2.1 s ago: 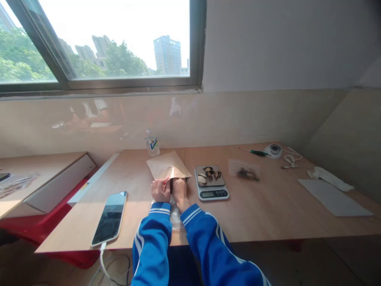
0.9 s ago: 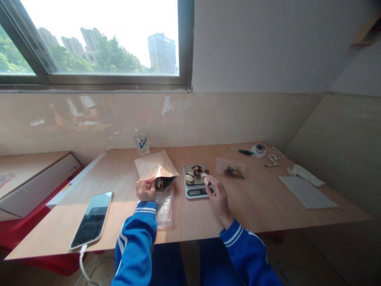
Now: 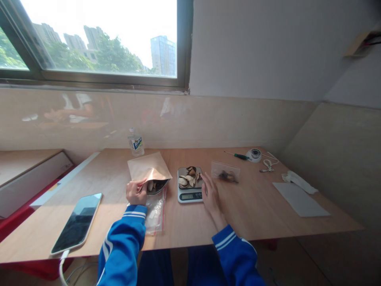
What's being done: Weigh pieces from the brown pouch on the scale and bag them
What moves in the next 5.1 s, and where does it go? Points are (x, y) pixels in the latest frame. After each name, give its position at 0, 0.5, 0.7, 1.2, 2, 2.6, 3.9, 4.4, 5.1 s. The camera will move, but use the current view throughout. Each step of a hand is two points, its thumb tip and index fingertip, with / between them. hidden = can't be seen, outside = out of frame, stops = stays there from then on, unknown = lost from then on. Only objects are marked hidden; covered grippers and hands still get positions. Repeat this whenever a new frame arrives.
clear zip bag with red seal: (155, 214) (155, 214) (155, 214) (155, 214) (155, 214) (155, 214) (163, 194) (182, 184) (159, 194)
small dried slice: (198, 176) (198, 176) (201, 174) (207, 176) hidden hidden (216, 183) stops
left hand: (146, 180)/(145, 180) (146, 180)/(145, 181) (146, 180)/(145, 181) (146, 180)/(144, 180) (146, 180)/(145, 180) (137, 183)/(137, 176) (172, 205)/(171, 218) (158, 198)/(162, 211) (159, 200)/(158, 217)
right hand: (205, 184)/(201, 174) (202, 179)/(196, 173) (207, 177)/(200, 179) (211, 175)/(205, 173) (208, 177)/(203, 177) (215, 178)/(212, 177) (175, 208)/(175, 215) (186, 186)/(187, 193) (190, 184)/(190, 178)

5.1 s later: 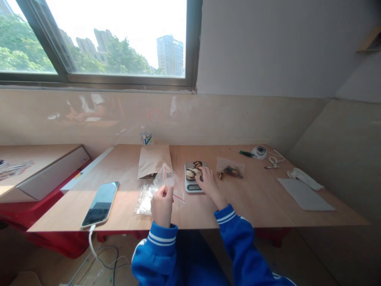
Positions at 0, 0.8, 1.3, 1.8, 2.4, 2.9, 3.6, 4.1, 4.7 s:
clear zip bag with red seal: (169, 184) (174, 188) (176, 190) (173, 189) (175, 193) (181, 198) (167, 192) (171, 193) (193, 201)
bunch of dark-edged dried slices: (193, 172) (193, 171) (192, 170) (175, 191) (175, 198) (181, 199) (166, 194) (171, 196) (191, 203)
left hand: (170, 187)/(170, 200) (174, 187)/(177, 200) (173, 189)/(176, 203) (167, 191)/(172, 203) (165, 194)/(171, 208) (174, 192)/(178, 204) (156, 195)/(163, 204) (161, 196)/(168, 206) (174, 194)/(174, 190)
right hand: (197, 176)/(197, 171) (190, 169)/(187, 174) (189, 172)/(189, 166) (193, 167)/(187, 170) (196, 166)/(195, 163) (183, 177)/(181, 168) (184, 197)/(177, 198) (180, 180)/(176, 172) (201, 193)/(195, 190)

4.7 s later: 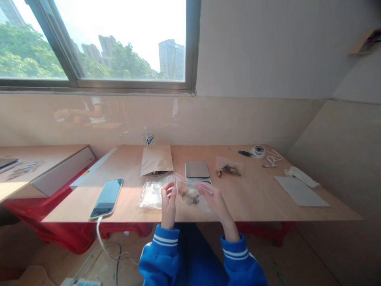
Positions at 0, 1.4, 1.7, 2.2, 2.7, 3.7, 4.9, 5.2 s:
clear zip bag with red seal: (192, 195) (194, 200) (197, 201) (200, 202) (199, 203) (203, 205) (197, 208) (196, 207)
bunch of dark-edged dried slices: (190, 196) (190, 200) (193, 201) (196, 202) (195, 202) (201, 205) (197, 209) (196, 208)
left hand: (174, 187)/(174, 185) (177, 191)/(176, 190) (180, 191)/(178, 192) (185, 193)/(182, 193) (183, 192)/(180, 192) (189, 194)/(187, 194) stops
right hand: (199, 187)/(194, 184) (214, 189)/(211, 188) (217, 190)/(215, 189) (215, 193)/(213, 192) (214, 192)/(213, 192) (213, 193)/(211, 191) (200, 197)/(198, 195) (199, 195)/(197, 195)

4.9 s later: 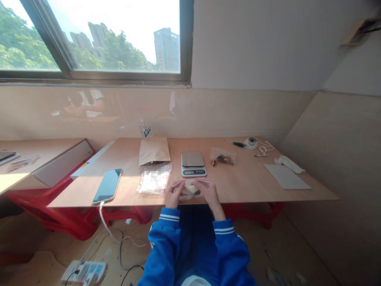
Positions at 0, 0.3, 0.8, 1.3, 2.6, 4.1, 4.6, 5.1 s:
clear zip bag with red seal: (190, 190) (189, 189) (190, 189) (190, 190) (231, 155) (230, 160) stops
bunch of dark-edged dried slices: (190, 191) (189, 189) (189, 190) (189, 192) (232, 158) (230, 163) stops
left hand: (184, 182)/(183, 181) (184, 181)/(182, 180) (188, 183)/(187, 181) (187, 183)/(186, 182) (170, 178)/(177, 183) (145, 164)/(145, 159) (147, 159)/(147, 161) (148, 159)/(148, 161)
right hand: (194, 181)/(192, 181) (192, 180)/(191, 180) (193, 180)/(192, 180) (191, 181)/(191, 181) (246, 145)/(250, 148) (190, 164)/(185, 163) unknown

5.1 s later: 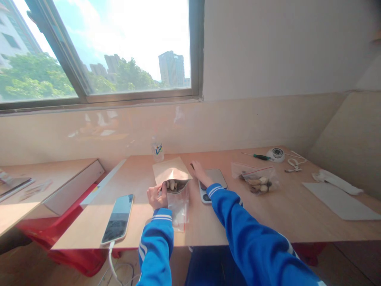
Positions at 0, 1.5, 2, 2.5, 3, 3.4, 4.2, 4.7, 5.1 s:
dark curled dried slice: (192, 166) (212, 174) stops
handful of pale dried slices: hidden hidden (175, 187) (209, 178) stops
few pale dried slices: hidden hidden hidden hidden hidden hidden hidden (202, 185) (214, 180)
right hand: (196, 166)/(191, 164) (173, 191)/(171, 188) (180, 192)/(176, 184) (211, 182)/(207, 172) (221, 175)/(222, 169) (180, 200)/(173, 194) (171, 190)/(170, 191) (208, 189)/(202, 184) (219, 187)/(211, 184)

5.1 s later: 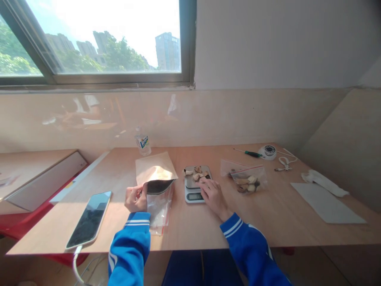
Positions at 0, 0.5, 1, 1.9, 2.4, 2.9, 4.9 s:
right hand: (203, 186)/(196, 183) (208, 180)/(200, 176) (191, 173)/(185, 172) unknown

